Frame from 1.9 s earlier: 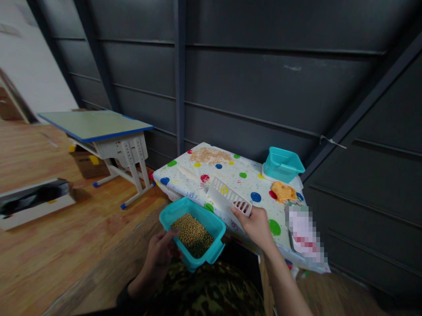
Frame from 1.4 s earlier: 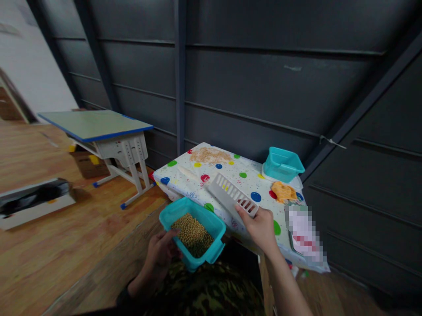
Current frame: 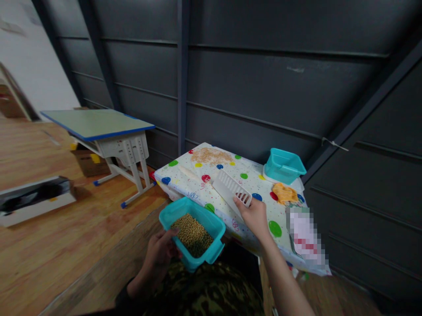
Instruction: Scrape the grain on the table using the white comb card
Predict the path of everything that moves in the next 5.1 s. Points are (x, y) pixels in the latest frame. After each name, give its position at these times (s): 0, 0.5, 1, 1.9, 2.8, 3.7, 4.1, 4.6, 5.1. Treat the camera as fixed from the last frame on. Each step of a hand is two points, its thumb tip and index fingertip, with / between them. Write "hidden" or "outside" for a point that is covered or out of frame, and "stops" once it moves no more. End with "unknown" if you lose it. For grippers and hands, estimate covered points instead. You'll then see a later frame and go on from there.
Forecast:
white comb card: (231, 191) (228, 190) (227, 186) (222, 185) (221, 188) (213, 202) (242, 176) (242, 166) (228, 169)
right hand: (237, 196)/(236, 204) (234, 197)/(234, 205) (232, 191)/(234, 200) (227, 191)/(229, 199) (227, 194)/(231, 204) (221, 209)/(227, 222) (246, 183)/(247, 187) (247, 172)/(248, 177) (235, 174)/(236, 179)

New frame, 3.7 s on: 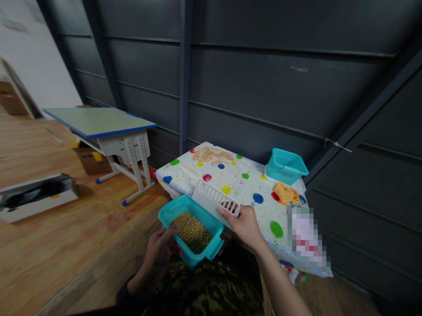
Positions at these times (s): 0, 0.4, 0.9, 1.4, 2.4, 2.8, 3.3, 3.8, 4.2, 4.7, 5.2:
white comb card: (215, 202) (244, 176) (244, 166) (229, 168) (229, 177) (207, 171) (206, 160) (214, 179) (200, 165) (211, 159) (200, 171)
teal plastic container with beans: (191, 230) (191, 230) (188, 231) (191, 237) stops
left hand: (181, 226)/(175, 237) (181, 227)/(174, 237) (177, 227)/(171, 240) (180, 231)/(176, 245) stops
right hand: (222, 209)/(229, 222) (248, 183)/(249, 187) (248, 172)/(250, 177) (237, 174)/(237, 179) (234, 187)/(233, 189) (211, 184)/(209, 181) (210, 169)/(211, 173) (223, 182)/(221, 178) (207, 168)/(207, 166) (214, 163)/(217, 164) (207, 179)/(204, 177)

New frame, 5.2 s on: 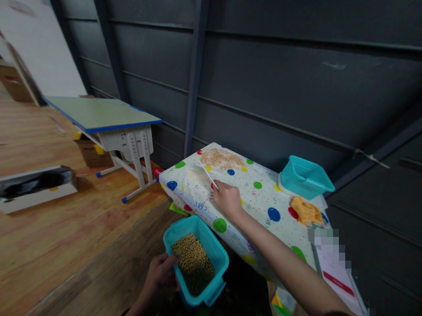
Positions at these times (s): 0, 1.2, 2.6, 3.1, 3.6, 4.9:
white comb card: (208, 177) (209, 167) (238, 171) (228, 166) (228, 170) (239, 173)
right hand: (217, 188)/(212, 184) (215, 177)/(215, 179) (241, 174)/(241, 174) (231, 171)/(231, 171) (231, 174)/(231, 174) (243, 177)/(244, 175)

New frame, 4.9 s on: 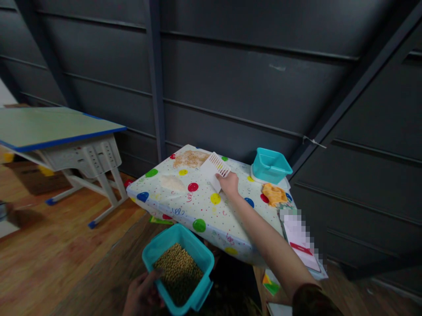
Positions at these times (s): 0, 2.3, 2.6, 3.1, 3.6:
right hand: (218, 175)/(219, 173) (226, 182)/(226, 182) (225, 182)/(222, 179) (222, 183)/(219, 181) (222, 181)/(218, 178)

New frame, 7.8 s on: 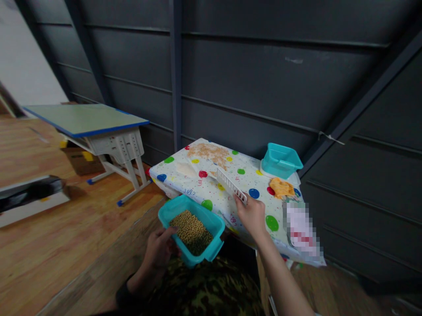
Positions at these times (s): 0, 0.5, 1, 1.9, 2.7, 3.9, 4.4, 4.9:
white comb card: (230, 187) (227, 194) (215, 203) (220, 194) (236, 182) (220, 200) (233, 182) (233, 180)
right hand: (238, 195)/(236, 195) (234, 200)/(231, 201) (224, 211)/(216, 211) (228, 201)/(223, 199) (242, 189)/(243, 192) (228, 206)/(224, 208) (238, 189)/(238, 194) (238, 186)/(239, 189)

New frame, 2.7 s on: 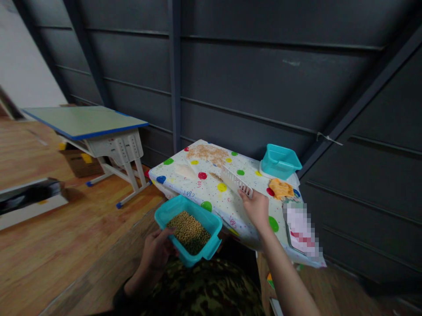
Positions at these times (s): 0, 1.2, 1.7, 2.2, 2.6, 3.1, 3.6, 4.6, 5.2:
white comb card: (235, 183) (220, 202) (232, 183) (232, 181) (228, 186) (222, 186) (219, 193) (233, 176) (230, 178)
right hand: (241, 190)/(242, 193) (227, 207)/(223, 210) (238, 190)/(237, 195) (238, 187)/(238, 190) (235, 193)/(233, 195) (228, 191)/(230, 201) (226, 200)/(230, 212) (238, 182)/(241, 190) (236, 185)/(239, 193)

